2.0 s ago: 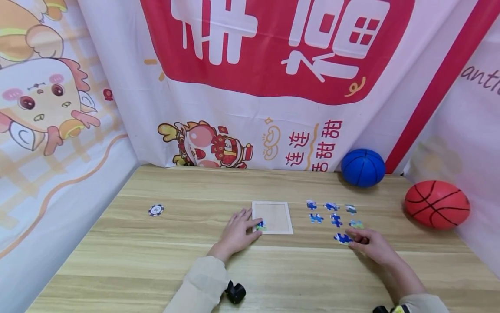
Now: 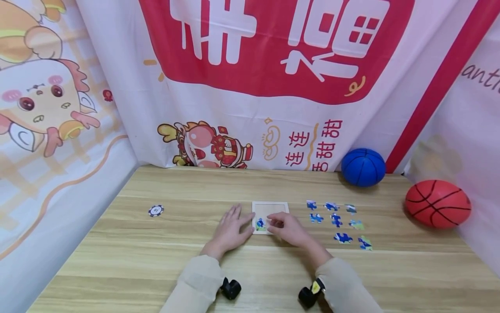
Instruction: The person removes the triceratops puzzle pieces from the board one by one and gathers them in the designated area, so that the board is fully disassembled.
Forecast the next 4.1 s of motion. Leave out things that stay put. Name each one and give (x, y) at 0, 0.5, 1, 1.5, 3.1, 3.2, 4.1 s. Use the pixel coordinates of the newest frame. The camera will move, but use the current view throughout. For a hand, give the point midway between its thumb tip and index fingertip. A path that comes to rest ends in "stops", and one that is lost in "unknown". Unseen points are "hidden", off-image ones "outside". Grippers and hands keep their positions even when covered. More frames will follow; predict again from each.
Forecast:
blue and green jigsaw puzzle piece: (260, 225) (260, 225) (260, 224) (261, 224) (324, 225) (325, 226) (322, 234)
right hand: (264, 222) (260, 225) (259, 224) (259, 225) (322, 223) (324, 226) (319, 233)

